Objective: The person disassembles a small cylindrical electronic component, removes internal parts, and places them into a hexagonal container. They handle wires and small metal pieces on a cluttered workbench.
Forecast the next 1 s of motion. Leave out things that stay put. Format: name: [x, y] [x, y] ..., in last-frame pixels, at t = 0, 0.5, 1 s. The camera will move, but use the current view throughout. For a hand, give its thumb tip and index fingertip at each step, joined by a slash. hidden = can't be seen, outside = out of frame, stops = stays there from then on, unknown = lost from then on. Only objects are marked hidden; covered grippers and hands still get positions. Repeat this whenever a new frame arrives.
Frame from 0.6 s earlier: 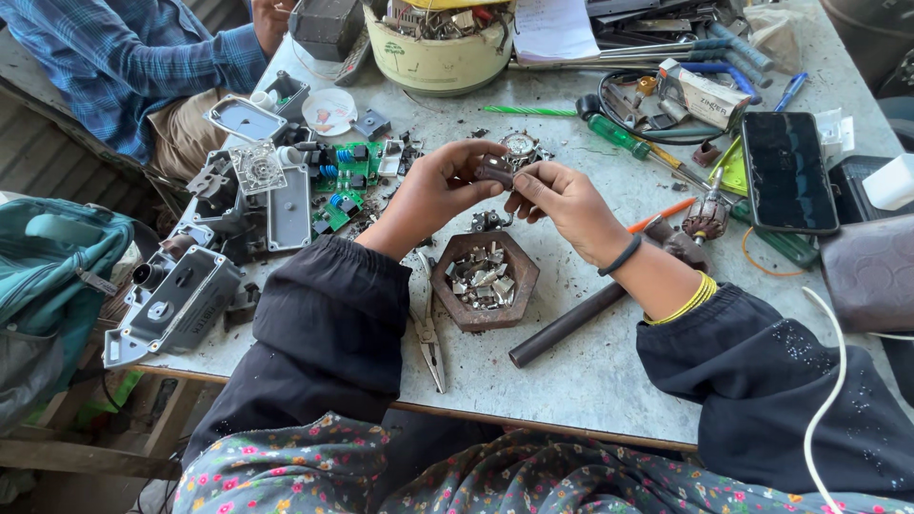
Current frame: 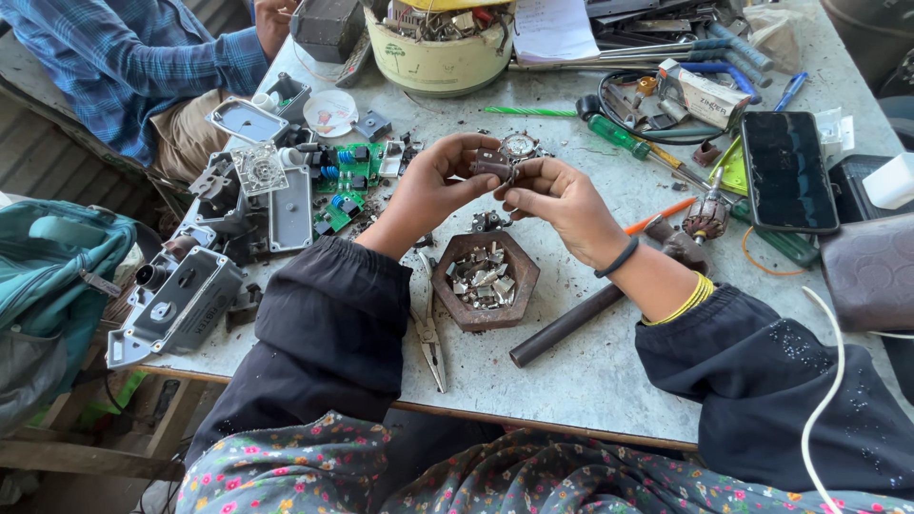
right hand: [516, 194]/[510, 176] [519, 193]/[510, 193] [532, 138]/[525, 120]

